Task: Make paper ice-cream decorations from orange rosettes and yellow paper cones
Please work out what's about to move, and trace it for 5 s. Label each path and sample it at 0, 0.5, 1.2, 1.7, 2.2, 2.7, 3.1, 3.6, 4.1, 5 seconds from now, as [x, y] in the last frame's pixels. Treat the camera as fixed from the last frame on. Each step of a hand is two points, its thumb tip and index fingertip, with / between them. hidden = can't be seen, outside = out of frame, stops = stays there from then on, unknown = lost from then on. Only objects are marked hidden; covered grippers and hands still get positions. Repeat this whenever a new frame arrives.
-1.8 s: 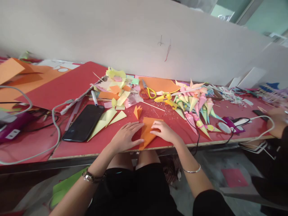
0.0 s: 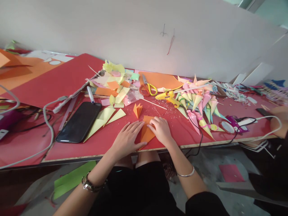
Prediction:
orange folding paper sheet: [148, 131] [147, 131] [147, 131] [147, 131] [150, 129] [150, 129] [150, 129] [150, 137] [146, 140] [144, 135]
left hand: [146, 143]/[144, 123] [145, 144]/[145, 125] [144, 146]/[147, 131] [140, 149]/[146, 129] [141, 149]/[146, 129] [140, 148]/[146, 129] [140, 148]/[147, 130] [148, 158]/[152, 135] [135, 148]/[146, 143] [136, 145]/[130, 147]
right hand: [148, 125]/[151, 127] [148, 124]/[150, 127] [148, 124]/[150, 126] [150, 126]/[150, 124] [150, 147]/[143, 146] [170, 134]/[162, 129] [167, 130]/[161, 123] [153, 151]/[151, 137] [153, 151]/[150, 143] [148, 142]/[147, 140]

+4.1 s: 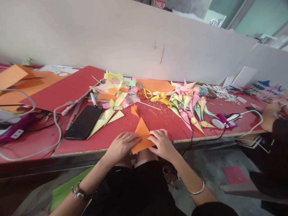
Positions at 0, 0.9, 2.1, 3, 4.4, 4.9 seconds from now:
orange folding paper sheet: [142, 137] [140, 133] [142, 131] [137, 134] [136, 132] [140, 130]
left hand: [133, 144]/[143, 140] [133, 142]/[129, 144] [125, 145]/[140, 142] [111, 153]/[131, 145] [132, 147]/[135, 144] [134, 137]/[137, 126]
right hand: [149, 147]/[146, 140] [144, 139]/[144, 137] [143, 136]/[149, 136] [133, 142]/[134, 136] [138, 139]/[135, 131] [145, 131]/[140, 132]

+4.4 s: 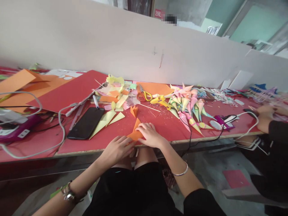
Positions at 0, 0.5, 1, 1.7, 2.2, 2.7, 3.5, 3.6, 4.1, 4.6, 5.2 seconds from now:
orange folding paper sheet: [136, 133] [140, 131] [145, 130] [144, 132] [140, 129] [139, 129] [138, 130] [137, 127] [138, 126] [144, 136] [142, 132]
orange paper strip: hidden hidden hidden hidden [148, 126] [151, 127] [139, 115] [127, 104] [114, 97] stops
left hand: [132, 147]/[134, 145] [134, 137]/[137, 127] [139, 133]/[142, 129] [139, 131]/[140, 124] [141, 135]/[144, 126] [143, 136]/[144, 127] [136, 118]/[133, 123] [125, 109]/[123, 113] [132, 118]/[133, 104] [133, 151]/[141, 136] [134, 138]/[133, 141]
right hand: [138, 139]/[135, 132] [144, 131]/[140, 133] [150, 122]/[147, 126] [148, 124]/[146, 125] [148, 128]/[149, 124] [155, 131]/[150, 130] [147, 126]/[147, 119] [143, 130]/[146, 120] [146, 130]/[142, 126] [154, 135]/[145, 134] [149, 135]/[151, 141]

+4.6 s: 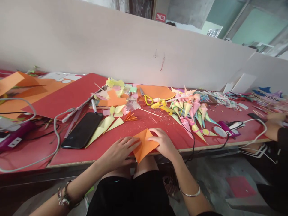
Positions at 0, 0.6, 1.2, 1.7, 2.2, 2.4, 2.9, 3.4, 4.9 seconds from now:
orange folding paper sheet: [144, 145] [142, 140] [142, 139] [142, 139] [142, 138] [141, 138] [137, 140] [143, 137] [138, 139]
left hand: [133, 160]/[141, 144] [134, 147]/[133, 149] [135, 140]/[129, 146] [135, 139]/[130, 145] [131, 145]/[139, 140] [130, 146]/[141, 137] [129, 148]/[140, 138] [130, 149]/[141, 136] [126, 145]/[133, 135]
right hand: [156, 143]/[146, 142] [150, 143]/[152, 149] [151, 138]/[153, 144] [151, 137]/[152, 142] [149, 135]/[151, 139] [149, 134]/[151, 137] [130, 145]/[137, 136] [154, 140]/[157, 132] [141, 144]/[142, 140]

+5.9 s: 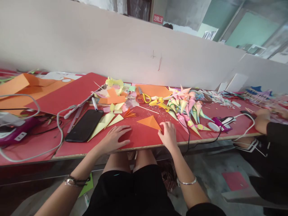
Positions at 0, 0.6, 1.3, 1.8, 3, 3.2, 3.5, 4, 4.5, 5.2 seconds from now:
orange folding paper sheet: [150, 122] [146, 122] [134, 126] [136, 125] [139, 124] [139, 126] [139, 126] [139, 127] [137, 127] [136, 128]
left hand: [128, 139]/[132, 129] [138, 137]/[135, 122] [132, 126]/[134, 127] [132, 130]/[137, 132] [137, 128]/[137, 130] [137, 128]/[137, 128] [137, 131]/[138, 128] [140, 136]/[141, 131] [138, 129]/[138, 128] [139, 130]/[138, 131]
right hand: [161, 130]/[160, 125] [152, 127]/[152, 124] [140, 139]/[137, 129] [146, 130]/[145, 132] [140, 128]/[140, 129] [138, 130]/[139, 131] [139, 130]/[140, 129] [141, 128]/[141, 128] [140, 130]/[141, 130] [142, 129]/[143, 127]

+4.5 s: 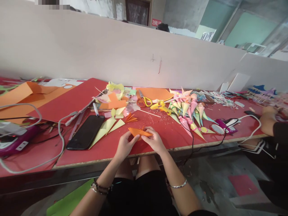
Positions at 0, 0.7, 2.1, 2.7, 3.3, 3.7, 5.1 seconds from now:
orange folding paper sheet: [139, 133] [138, 134] [144, 134] [142, 136] [139, 136] [138, 136] [139, 139]
right hand: [142, 135]/[143, 135] [144, 134]/[145, 132] [147, 133]/[147, 136] [146, 134]/[146, 137] [142, 135]/[143, 137] [140, 135]/[143, 142] [142, 137]/[147, 144]

